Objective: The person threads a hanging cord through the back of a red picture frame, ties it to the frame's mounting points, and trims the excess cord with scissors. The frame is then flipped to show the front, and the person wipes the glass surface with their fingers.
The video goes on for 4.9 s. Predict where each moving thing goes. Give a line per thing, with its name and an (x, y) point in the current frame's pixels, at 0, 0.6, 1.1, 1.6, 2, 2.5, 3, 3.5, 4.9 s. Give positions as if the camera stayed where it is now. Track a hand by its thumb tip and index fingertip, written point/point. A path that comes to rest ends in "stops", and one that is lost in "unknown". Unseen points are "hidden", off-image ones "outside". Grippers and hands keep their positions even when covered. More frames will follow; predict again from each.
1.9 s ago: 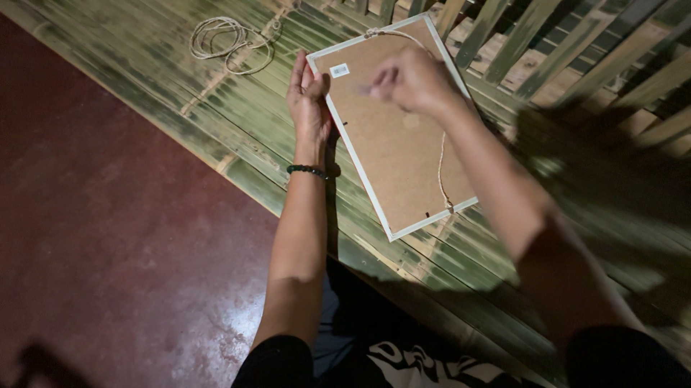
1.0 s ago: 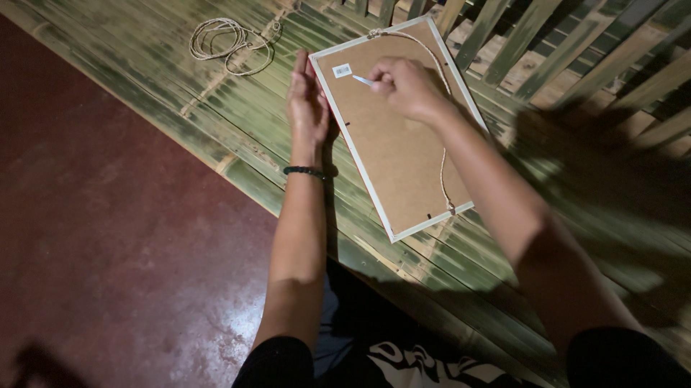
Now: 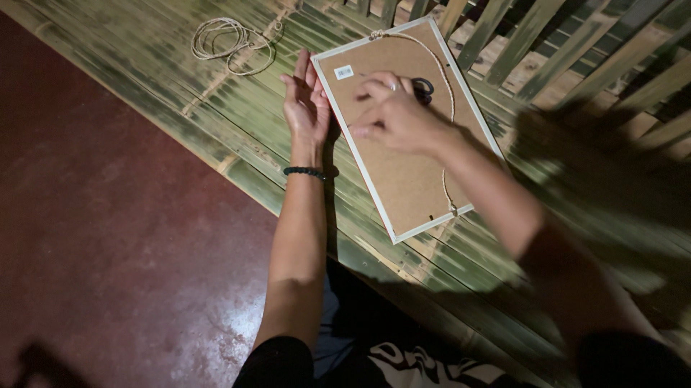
red picture frame: (409, 125) (412, 123) (408, 126) (409, 127) (404, 124) (392, 111) (390, 107) (387, 102) (378, 105)
black-handled scissors: (416, 91) (416, 91) (393, 109) (466, 64) (451, 73) (437, 55) (422, 48) (431, 29) (411, 96)
beige hanging cord: (450, 93) (450, 93) (450, 93) (450, 93) (448, 100) (441, 90) (425, 87) (427, 73) (420, 70)
left hand: (277, 68)/(305, 44) (312, 71)/(305, 45) (309, 72)/(301, 47) (312, 75)/(302, 50) (318, 79)/(298, 49) (300, 78)/(278, 49) (295, 76)/(276, 61) (310, 88)/(283, 56) (301, 89)/(281, 68)
right hand: (362, 135)/(362, 126) (333, 139)/(326, 92) (400, 114)/(392, 96) (441, 88)/(466, 73) (438, 86)/(455, 75) (430, 67)/(436, 49) (418, 58)/(421, 51) (423, 43)/(431, 45) (410, 102)/(404, 97)

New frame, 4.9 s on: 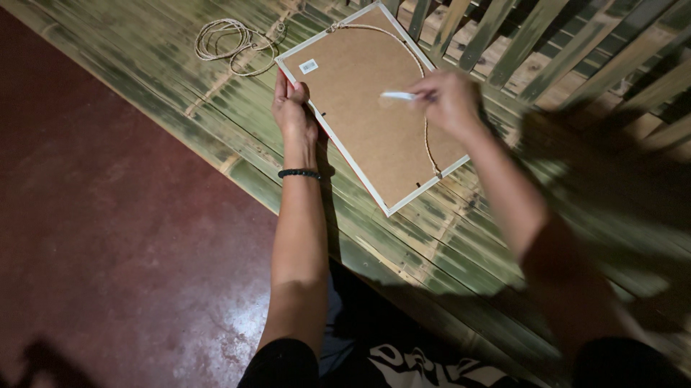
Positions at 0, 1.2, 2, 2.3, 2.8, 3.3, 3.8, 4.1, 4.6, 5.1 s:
red picture frame: (380, 106) (380, 108) (382, 109) (379, 109) (381, 107) (380, 108) (380, 111) (372, 99) (361, 81) (363, 91)
black-handled scissors: (412, 97) (402, 122) hidden hidden (362, 135) (417, 118) (452, 84) (453, 64) (433, 43) (443, 67)
beige hanging cord: (421, 71) (421, 80) (412, 65) (417, 83) (422, 82) (421, 81) (419, 83) (415, 71) (396, 52) (398, 65)
left hand: (304, 90)/(283, 69) (303, 85)/(284, 62) (303, 87)/(284, 66) (302, 88)/(282, 66) (304, 86)/(284, 61) (302, 87)/(284, 66) (297, 88)/(285, 68) (276, 81)/(269, 69) (287, 80)/(262, 63) (295, 86)/(271, 72)
right hand: (412, 103)/(406, 98) (395, 131)/(380, 125) (402, 96)/(399, 92) (425, 82)/(440, 25) (357, 146)/(339, 134) (408, 135)/(400, 127) (440, 100)/(445, 87) (437, 82)/(443, 69) (423, 57)/(429, 52) (428, 78)/(432, 70)

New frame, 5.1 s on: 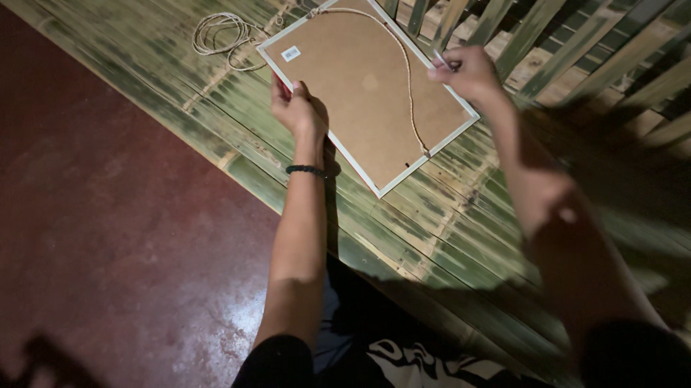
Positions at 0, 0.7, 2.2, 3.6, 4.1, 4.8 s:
red picture frame: (367, 87) (368, 88) (365, 106) stops
black-handled scissors: (448, 64) (420, 156) hidden (468, 83) (467, 86) (469, 74)
beige hanging cord: (407, 60) (407, 61) (372, 58) (372, 64) stops
left hand: (298, 82)/(274, 68) (300, 82)/(276, 68) (339, 148)/(285, 133) (445, 109)/(452, 111) (455, 117)/(457, 116) (440, 121)/(443, 109)
right hand: (433, 75)/(437, 67) (428, 154)/(425, 148) (437, 55)/(429, 56) (478, 99)/(476, 84) (481, 100)/(476, 85) (472, 100)/(466, 96)

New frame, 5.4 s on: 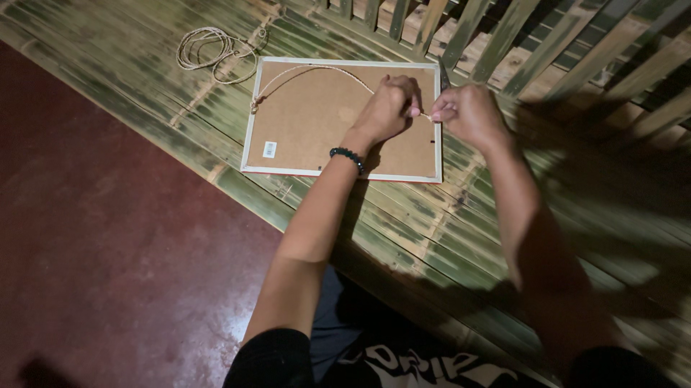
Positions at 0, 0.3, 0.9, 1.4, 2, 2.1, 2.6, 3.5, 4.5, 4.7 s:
red picture frame: (345, 117) (342, 115) (340, 114) (340, 114) (340, 114) (340, 114) (342, 118) (340, 112) (316, 84) (305, 47)
beige hanging cord: (351, 74) (349, 72) (345, 75) (346, 74) (344, 75) (322, 68) (344, 79) (339, 82) (319, 62) (316, 21)
left hand: (409, 113)/(411, 109) (408, 109)/(409, 106) (419, 127)/(420, 114) (422, 116)/(417, 117) (405, 108)/(405, 99) (363, 86)/(366, 81) (270, 94)/(266, 83) (249, 75)/(242, 73) (206, 56)/(207, 53) (132, 15)/(169, 13)
right hand: (437, 115)/(435, 113) (439, 118)/(437, 112) (437, 113)/(433, 108) (431, 117)/(438, 124) (416, 91)/(417, 84) (374, 83)/(376, 52) (389, 82)/(397, 65) (302, 184)/(297, 153) (424, 22)/(432, 41) outside

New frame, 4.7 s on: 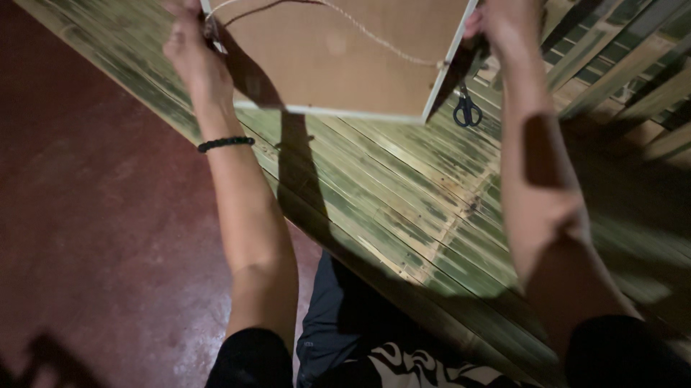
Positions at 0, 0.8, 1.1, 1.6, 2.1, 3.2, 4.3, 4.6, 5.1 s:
red picture frame: (337, 43) (356, 78) (351, 103) (357, 126) (354, 125) (338, 127) stops
left hand: (172, 4)/(206, 4) (244, 81)/(245, 58) (263, 107)/(258, 71) (264, 106)/(262, 92) (256, 106)/(243, 98) (344, 108)/(344, 83) (432, 152)/(414, 93) (430, 144)/(415, 79) (398, 90)/(400, 87)
right hand: outside (472, 36)/(465, 32) (458, 84)/(449, 83) (451, 100)/(453, 118) (451, 115)/(449, 117) (429, 82)/(427, 77) (428, 94)/(425, 83) (428, 85)/(427, 83) (437, 75)/(434, 78)

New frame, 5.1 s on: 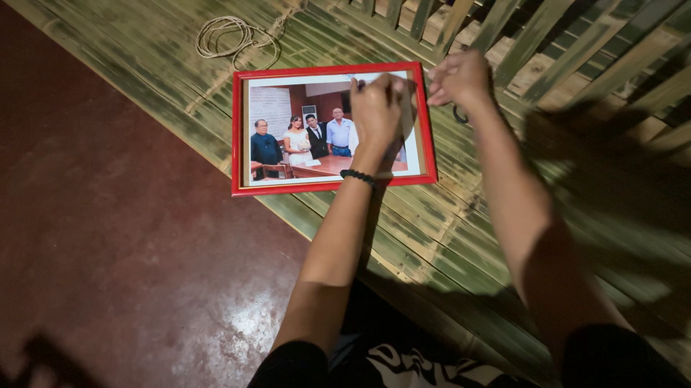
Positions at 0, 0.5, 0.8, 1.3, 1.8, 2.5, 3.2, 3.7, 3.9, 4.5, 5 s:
red picture frame: (333, 127) (331, 129) (331, 128) (331, 126) (331, 129) (333, 128) (332, 128) (332, 127) (331, 127) (325, 140) (333, 129)
left hand: (396, 88)/(399, 84) (412, 110)/(428, 84) (401, 154)/(421, 146) (410, 88)/(422, 73) (404, 136)/(419, 138) (424, 113)/(419, 103) (437, 140)/(422, 135) (401, 77)/(413, 49) (407, 86)/(415, 61) (391, 91)/(400, 73) (387, 74)/(395, 63)
right hand: (436, 72)/(433, 75) (424, 79)/(419, 64) (423, 77)/(420, 63) (436, 76)/(422, 61) (434, 78)/(418, 62) (434, 79)/(420, 62) (435, 74)/(419, 60) (434, 67)/(423, 59) (435, 65)/(420, 60) (436, 65)/(420, 60) (430, 69)/(417, 65)

